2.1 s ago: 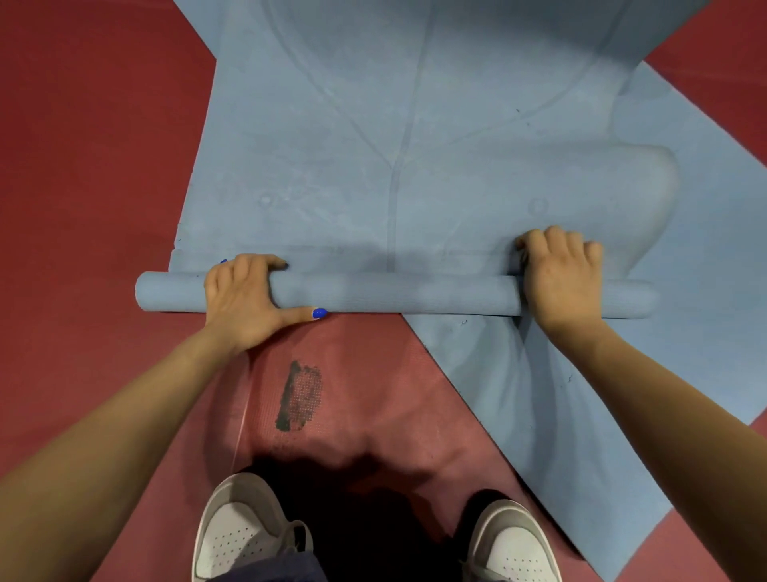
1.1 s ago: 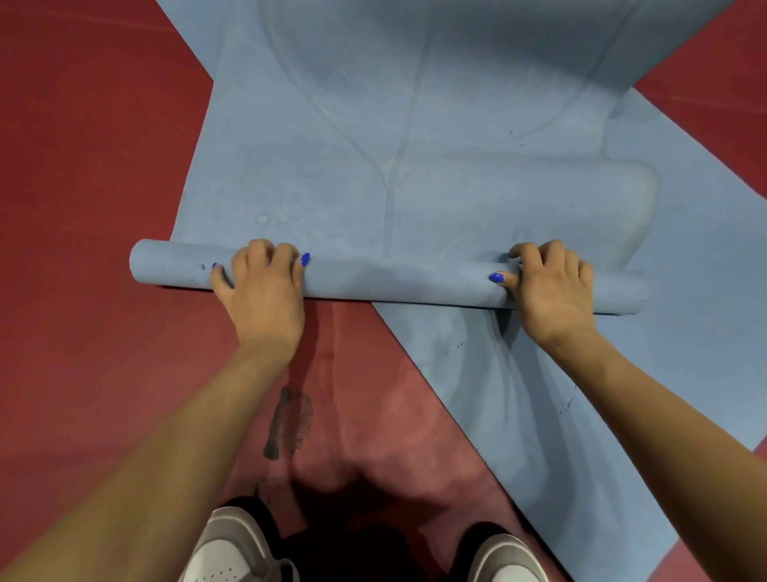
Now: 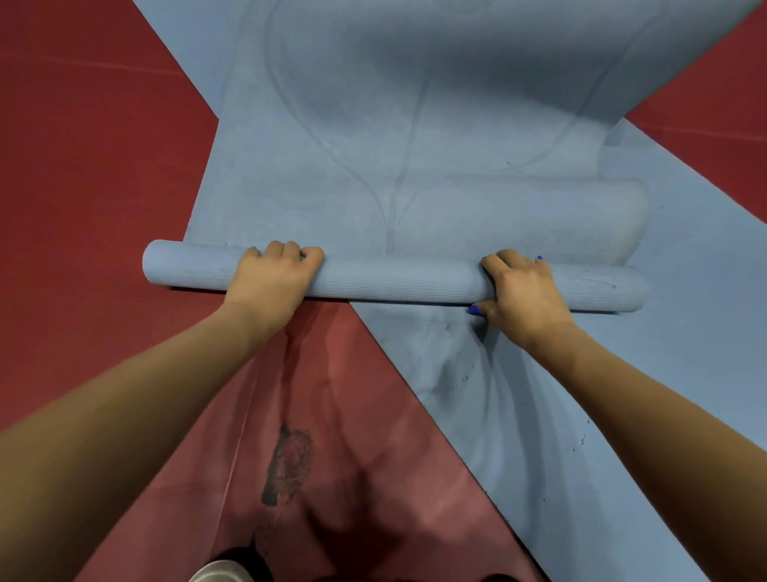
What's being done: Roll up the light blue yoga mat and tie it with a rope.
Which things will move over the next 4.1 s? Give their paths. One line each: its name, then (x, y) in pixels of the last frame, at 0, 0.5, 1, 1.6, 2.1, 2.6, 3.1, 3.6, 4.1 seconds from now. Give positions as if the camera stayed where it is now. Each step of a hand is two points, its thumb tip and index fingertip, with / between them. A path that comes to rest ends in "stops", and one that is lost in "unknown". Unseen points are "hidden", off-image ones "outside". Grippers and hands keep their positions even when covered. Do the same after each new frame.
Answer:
light blue yoga mat with printed lines: (395, 274) (403, 296) (413, 397) (417, 457) (419, 432) (415, 402) (413, 377) (419, 345) (411, 314)
left hand: (262, 308)/(284, 269) (301, 301)/(309, 275) (275, 442)/(303, 394) (334, 506)/(307, 420) (347, 437)/(317, 371) (333, 362)/(318, 323) (371, 384)/(361, 353) (382, 394)/(354, 315) (371, 352)/(367, 256)
right hand: (473, 303)/(484, 264) (492, 310)/(493, 283) (504, 420)/(503, 381) (509, 479)/(498, 416) (527, 453)/(555, 403) (506, 411)/(522, 374) (504, 358)/(520, 322) (498, 310)/(505, 279) (469, 386)/(490, 304)

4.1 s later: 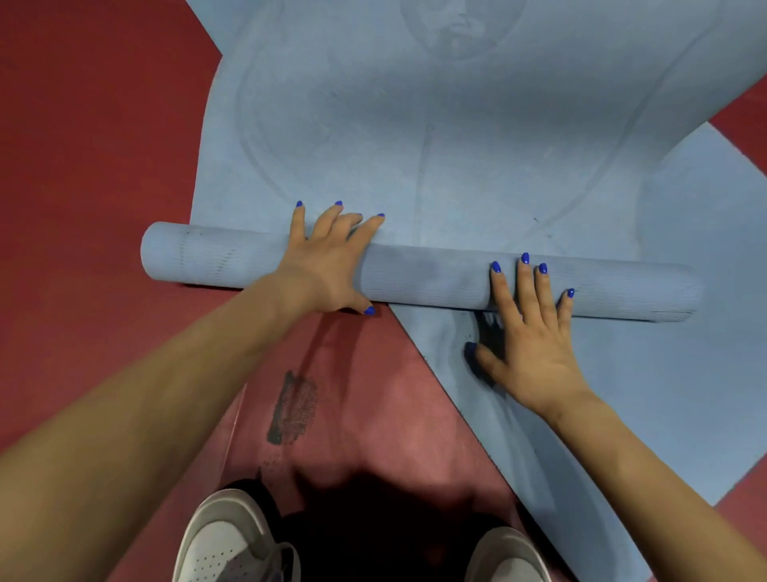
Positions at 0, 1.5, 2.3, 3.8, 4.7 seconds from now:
light blue yoga mat with printed lines: (419, 270) (421, 288) (419, 382) (423, 299) (426, 249)
left hand: (377, 306)/(378, 208) (332, 320)/(349, 263) (381, 443)/(348, 345) (361, 371)/(342, 282) (360, 290)/(360, 189)
right hand: (472, 344)/(500, 263) (479, 326)/(473, 266) (481, 428)/(458, 342) (456, 362)/(477, 260) (452, 315)/(472, 219)

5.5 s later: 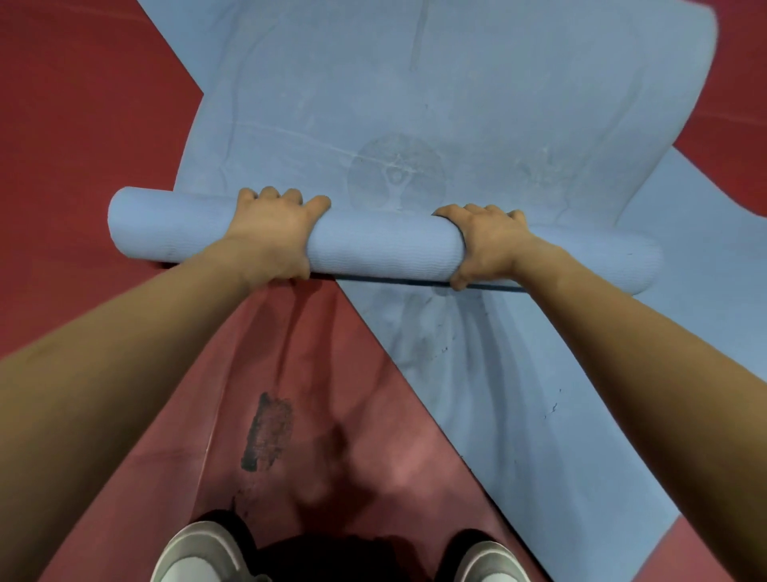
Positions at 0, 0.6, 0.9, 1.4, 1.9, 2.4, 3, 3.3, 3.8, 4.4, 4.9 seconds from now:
light blue yoga mat with printed lines: (388, 238) (394, 339) (396, 398) (393, 417) (397, 420) (396, 386) (394, 345) (395, 324) (399, 289) (395, 243) (394, 228)
left hand: (303, 269)/(321, 207) (307, 378)/(335, 311) (311, 457)/(343, 359) (291, 477)/(328, 370) (341, 447)/(328, 389) (335, 364)/(324, 358) (332, 389)/(312, 325) (350, 402)/(323, 333) (357, 359)/(329, 260) (342, 294)/(340, 174) (307, 277)/(327, 197)
right hand: (450, 284)/(432, 214) (468, 387)/(432, 314) (486, 439)/(434, 360) (479, 468)/(424, 375) (466, 473)/(421, 372) (417, 420)/(427, 363) (417, 325)/(422, 305) (432, 286)/(433, 295) (425, 259)/(425, 226) (423, 293)/(437, 199) (432, 287)/(433, 185)

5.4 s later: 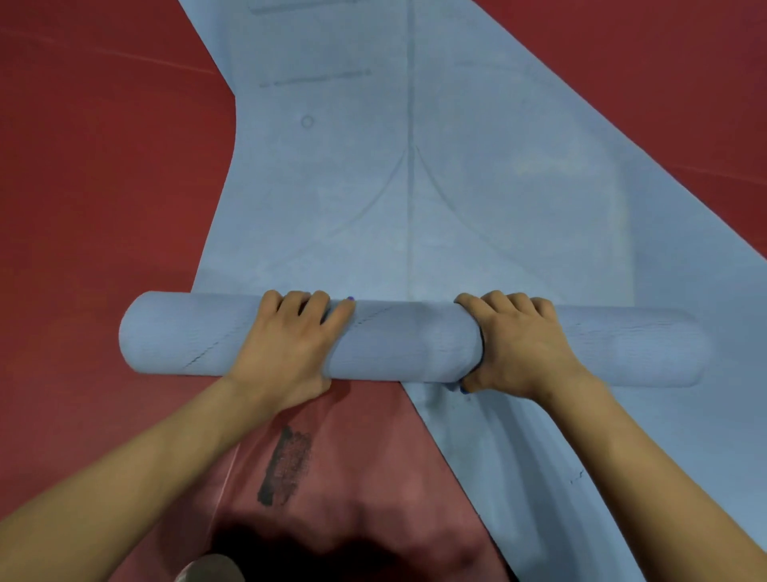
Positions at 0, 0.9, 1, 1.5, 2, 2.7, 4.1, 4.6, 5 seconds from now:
light blue yoga mat with printed lines: (413, 331) (410, 463) (410, 456) (411, 445) (418, 402) (417, 356) (413, 276) (411, 270) (394, 335)
left hand: (314, 373)/(333, 305) (314, 531)/(334, 422) (312, 536)/(338, 416) (330, 505)/(326, 426) (328, 374)/(323, 355) (347, 334)/(324, 301) (308, 337)/(311, 231) (294, 323)/(309, 232) (265, 397)/(289, 298)
right hand: (452, 387)/(450, 299) (464, 540)/(445, 404) (463, 534)/(443, 405) (460, 511)/(438, 403) (464, 464)/(482, 381) (429, 411)/(460, 299) (427, 346)/(431, 224) (436, 324)/(427, 237) (417, 403)/(413, 317)

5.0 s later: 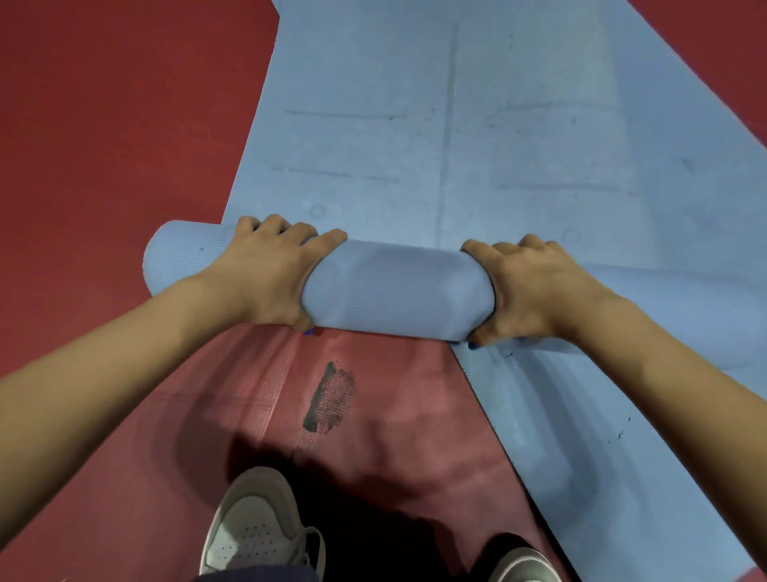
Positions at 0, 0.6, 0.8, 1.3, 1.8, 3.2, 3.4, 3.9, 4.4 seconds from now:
light blue yoga mat with printed lines: (446, 283) (458, 367) (456, 370) (463, 382) (473, 328) (491, 227) (495, 209) (494, 203) (468, 251)
left hand: (314, 332)/(340, 239) (307, 399)/(362, 302) (309, 404)/(364, 304) (397, 415)/(411, 336) (408, 406)/(433, 368) (387, 290)/(401, 189) (410, 253)/(415, 147) (384, 219)/(417, 148) (363, 307)/(383, 226)
right hand: (465, 350)/(465, 267) (474, 442)/(457, 336) (477, 445)/(459, 338) (471, 452)/(458, 338) (495, 317)/(509, 262) (492, 303)/(515, 202) (470, 277)/(513, 162) (483, 268)/(503, 161) (491, 325)/(502, 232)

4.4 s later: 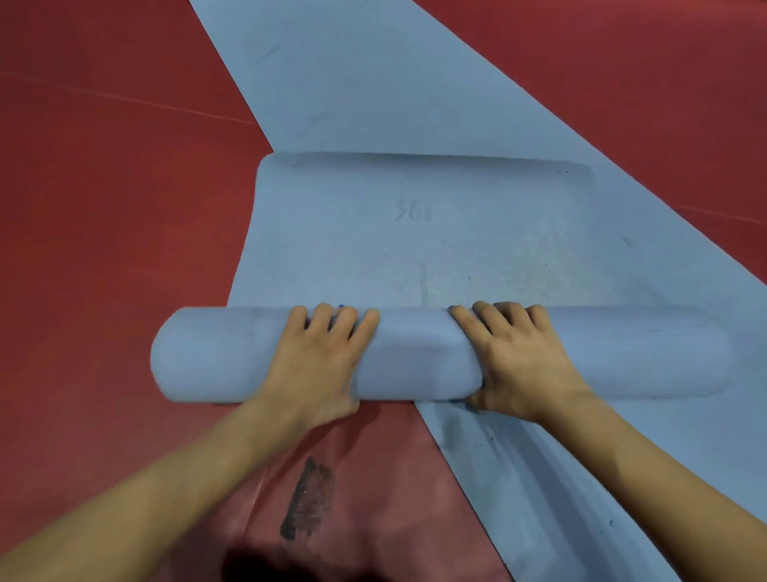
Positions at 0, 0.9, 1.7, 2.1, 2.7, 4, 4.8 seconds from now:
light blue yoga mat with printed lines: (436, 338) (422, 419) (417, 353) (419, 347) (417, 322) (425, 451) (425, 400)
left hand: (340, 399)/(356, 319) (335, 479)/(354, 363) (353, 425)/(373, 365) (343, 441)/(363, 348) (359, 399)/(361, 292) (361, 547)/(365, 415) (364, 327)/(358, 306)
right hand: (466, 409)/(467, 318) (443, 496)/(414, 369) (445, 312)/(455, 280) (459, 335)/(445, 304) (418, 394)/(422, 282) (458, 544)/(446, 411) (424, 324)/(437, 303)

